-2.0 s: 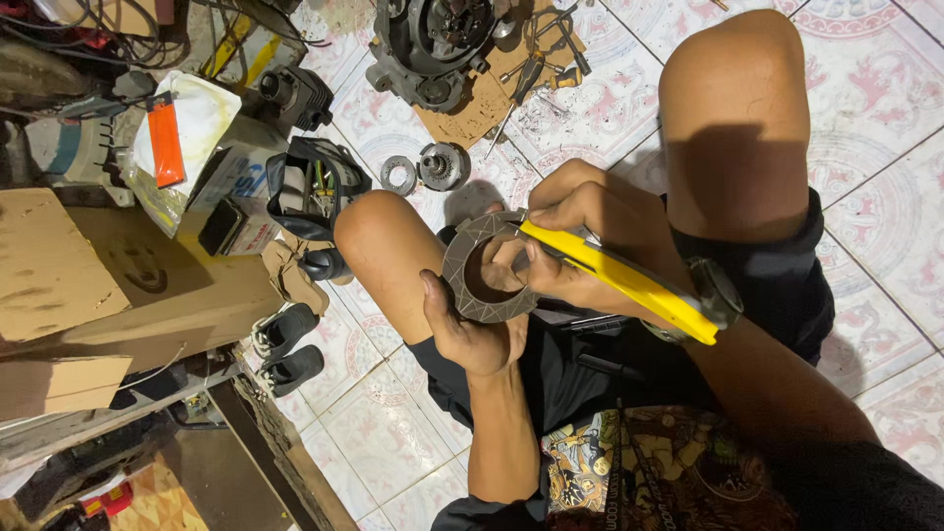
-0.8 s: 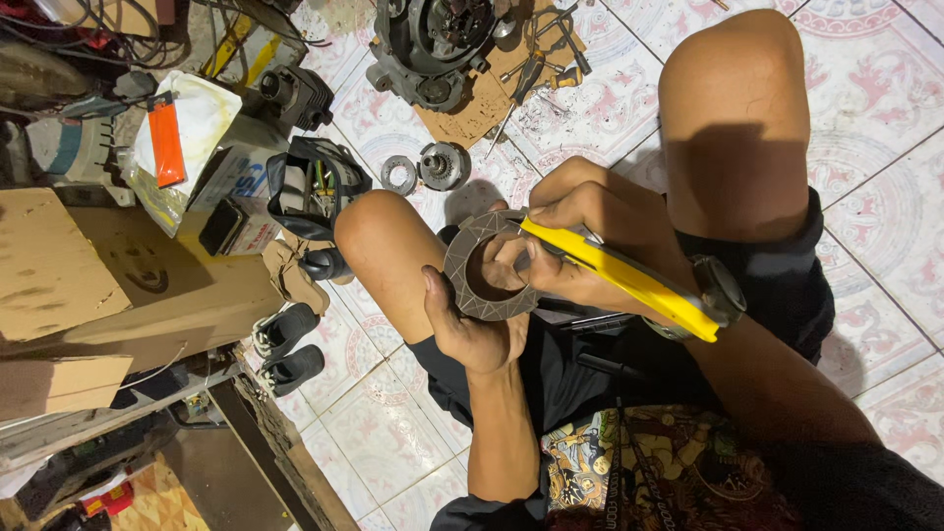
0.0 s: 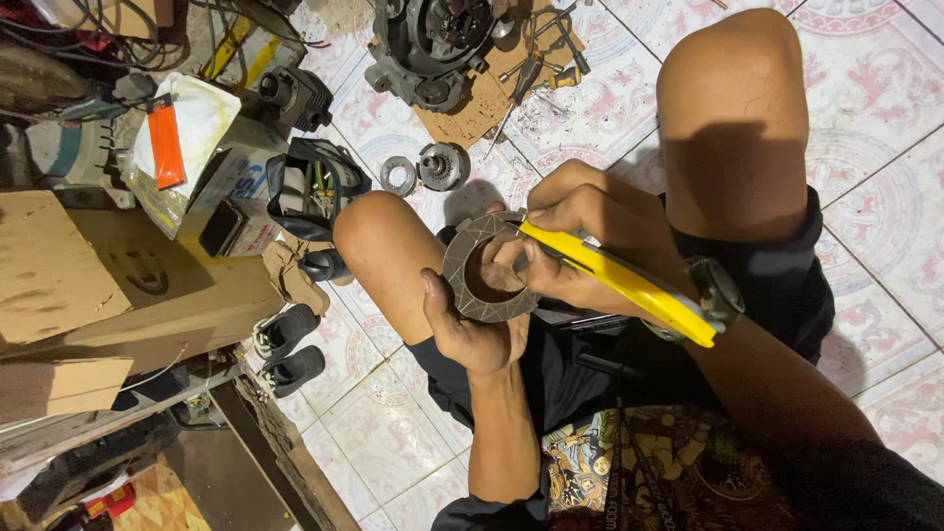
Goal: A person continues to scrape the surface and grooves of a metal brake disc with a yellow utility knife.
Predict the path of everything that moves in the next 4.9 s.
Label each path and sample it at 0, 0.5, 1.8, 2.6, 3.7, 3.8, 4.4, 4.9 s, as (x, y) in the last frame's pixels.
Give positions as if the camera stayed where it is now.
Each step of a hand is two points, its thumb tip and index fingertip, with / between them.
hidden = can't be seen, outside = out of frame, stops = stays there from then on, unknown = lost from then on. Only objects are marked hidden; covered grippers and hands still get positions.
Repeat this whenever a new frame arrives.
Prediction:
yellow utility knife: (617, 277) (617, 284) (618, 282) (620, 286) (620, 286) (620, 288) (621, 287) (598, 306)
left hand: (425, 281)/(495, 234) (418, 280)/(491, 229) (417, 281)/(486, 224) (420, 282)/(485, 220) (420, 283)/(488, 216) (422, 284)/(486, 217) (423, 287)/(483, 216) (418, 287)/(478, 219)
right hand: (530, 249)/(545, 245) (531, 249)/(545, 245) (526, 251)/(547, 248) (528, 256)/(549, 253) (528, 253)/(547, 248) (528, 258)/(547, 251) (529, 258)/(544, 249) (541, 251)/(510, 223)

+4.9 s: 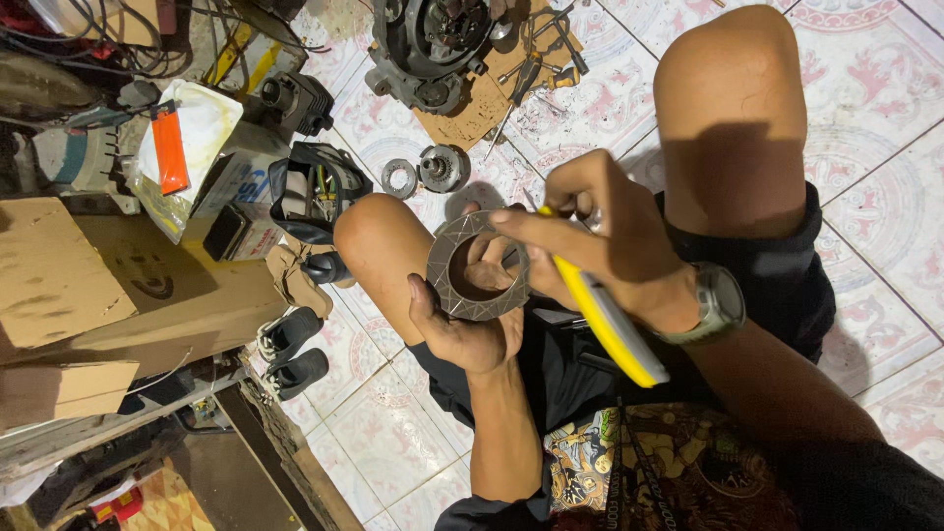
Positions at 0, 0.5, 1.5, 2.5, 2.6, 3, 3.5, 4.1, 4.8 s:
yellow utility knife: (593, 302) (582, 315) (615, 280) (620, 283) (620, 283) (617, 288) (616, 283) (618, 289) (579, 310)
right hand: (536, 249)/(505, 221) (522, 269)/(515, 249) (512, 252)/(529, 228) (516, 260)/(540, 236) (517, 256)/(541, 234) (519, 257)/(541, 240) (517, 253)/(541, 234) (519, 261)/(537, 241) (519, 254)/(495, 232)

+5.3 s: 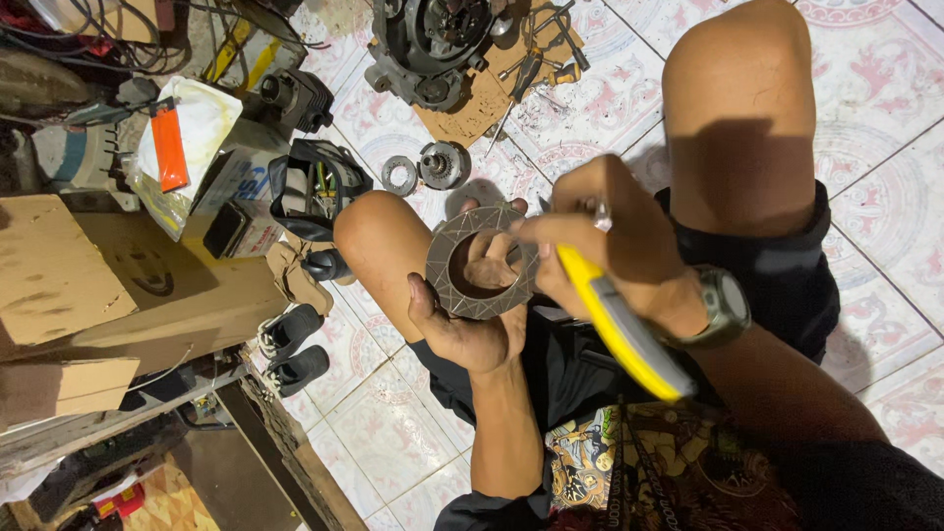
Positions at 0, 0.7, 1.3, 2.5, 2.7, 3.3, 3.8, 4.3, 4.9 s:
yellow utility knife: (608, 310) (640, 269) (605, 281) (603, 278) (603, 278) (601, 280) (594, 292) (595, 293) (582, 288)
left hand: (413, 288)/(471, 211) (424, 282)/(484, 213) (422, 285)/(483, 212) (424, 286)/(484, 216) (422, 286)/(482, 228) (425, 286)/(473, 246) (424, 284)/(474, 251) (424, 285)/(471, 247) (415, 281)/(490, 235)
right hand: (535, 255)/(528, 232) (549, 244)/(548, 218) (523, 259)/(535, 225) (522, 254)/(536, 221) (523, 259)/(532, 219) (523, 259)/(531, 228) (527, 268)/(521, 233) stops

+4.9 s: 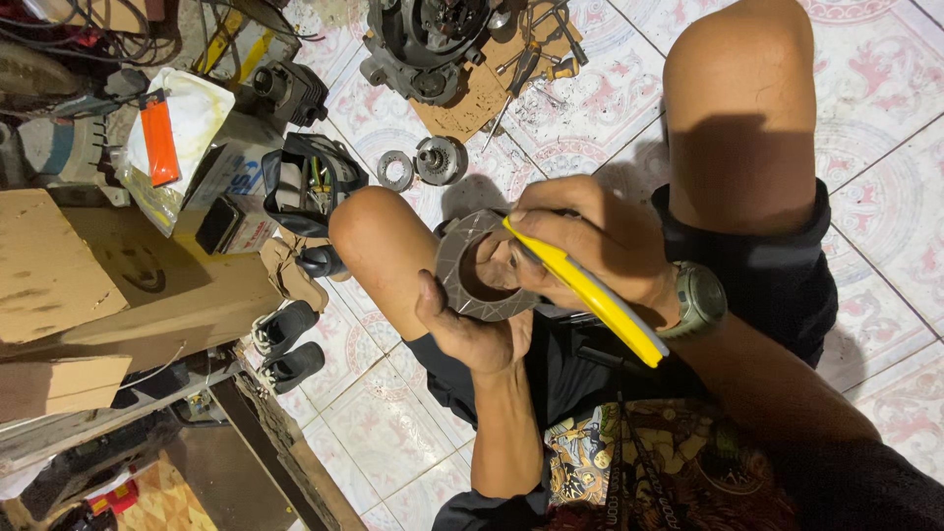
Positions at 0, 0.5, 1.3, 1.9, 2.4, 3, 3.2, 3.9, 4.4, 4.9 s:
grooved metal ring disc: (488, 265) (488, 262) (489, 264) (487, 266) (492, 265) (496, 268) (500, 276) (490, 268) (469, 293) (468, 294)
yellow utility knife: (586, 286) (597, 294) (597, 296) (601, 292) (607, 296) (599, 231) (585, 197) (618, 255) (586, 310) (588, 308)
left hand: (415, 279)/(491, 232) (418, 278)/(496, 235) (417, 280)/(496, 237) (417, 282)/(496, 237) (418, 280)/(496, 238) (428, 280)/(488, 233) (430, 286)/(486, 241) (419, 288)/(462, 295) (400, 311)/(468, 273) (399, 310)/(471, 276)
right hand: (528, 251)/(519, 231) (531, 252)/(522, 235) (527, 252)/(522, 234) (532, 255)/(524, 242) (535, 253)/(528, 236) (511, 219)/(520, 178) (509, 191)/(512, 151) (538, 230)/(549, 204) (498, 282)/(502, 262) (492, 281)/(495, 265)

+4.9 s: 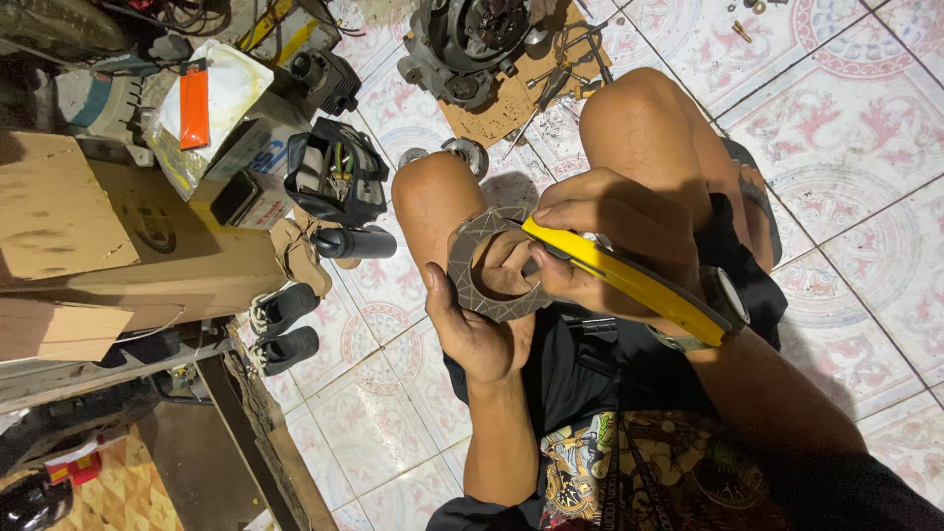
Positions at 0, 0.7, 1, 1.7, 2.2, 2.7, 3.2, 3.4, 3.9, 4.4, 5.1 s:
yellow utility knife: (624, 277) (607, 287) (611, 294) (621, 282) (624, 288) (634, 289) (629, 280) (631, 282) (630, 280) (631, 280) (623, 276)
left hand: (432, 272)/(507, 246) (436, 271)/(491, 245) (440, 274)/(491, 245) (440, 272)/(496, 228) (437, 270)/(499, 226) (443, 265)/(509, 224) (445, 263)/(513, 225) (447, 264)/(511, 224) (447, 267)/(506, 224) (450, 265)/(504, 215) (446, 266)/(510, 226)
right hand: (532, 246)/(541, 227) (526, 243)/(536, 229) (529, 248)/(536, 242) (536, 238)/(542, 240) (539, 243)/(544, 250) (551, 241)/(559, 243) (541, 238)/(550, 235) (545, 240)/(549, 239) (540, 241)/(541, 233) stops

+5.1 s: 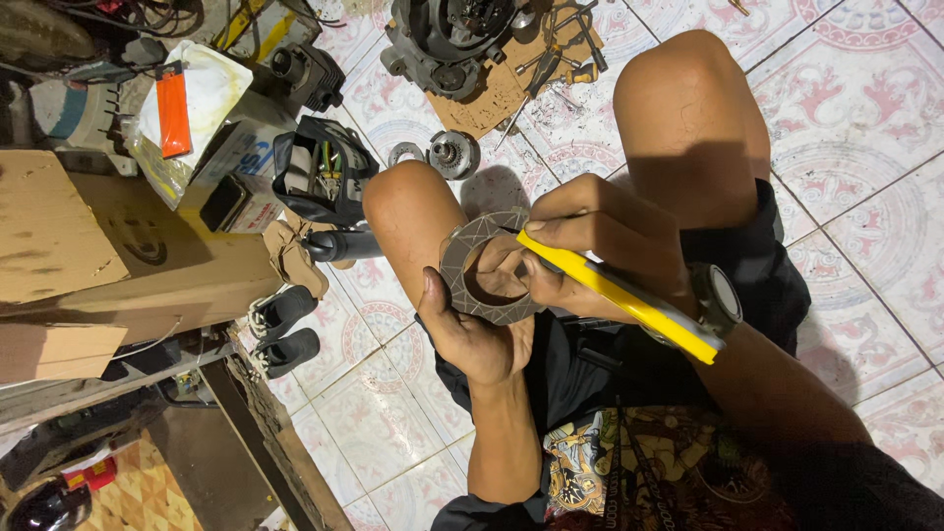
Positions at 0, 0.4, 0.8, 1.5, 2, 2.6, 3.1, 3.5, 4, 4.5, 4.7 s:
yellow utility knife: (618, 294) (613, 295) (616, 300) (635, 297) (624, 302) (611, 302) (599, 286) (648, 270) (625, 290) (625, 293) (620, 286)
left hand: (434, 280)/(499, 236) (433, 276)/(500, 238) (437, 279)/(477, 244) (428, 278)/(508, 234) (428, 278)/(501, 237) (432, 279)/(501, 236) (433, 273)/(487, 240) (426, 275)/(480, 249) (429, 273)/(492, 243) (436, 272)/(501, 230) (439, 274)/(499, 232)
right hand: (527, 259)/(526, 249) (529, 259)/(528, 244) (533, 259)/(534, 249) (539, 257)/(543, 251) (537, 260)/(541, 252) (534, 257)/(537, 241) (526, 253)/(526, 234) (552, 248)/(559, 224) (531, 257)/(534, 250) (538, 249)/(542, 241) (537, 253)/(543, 244)

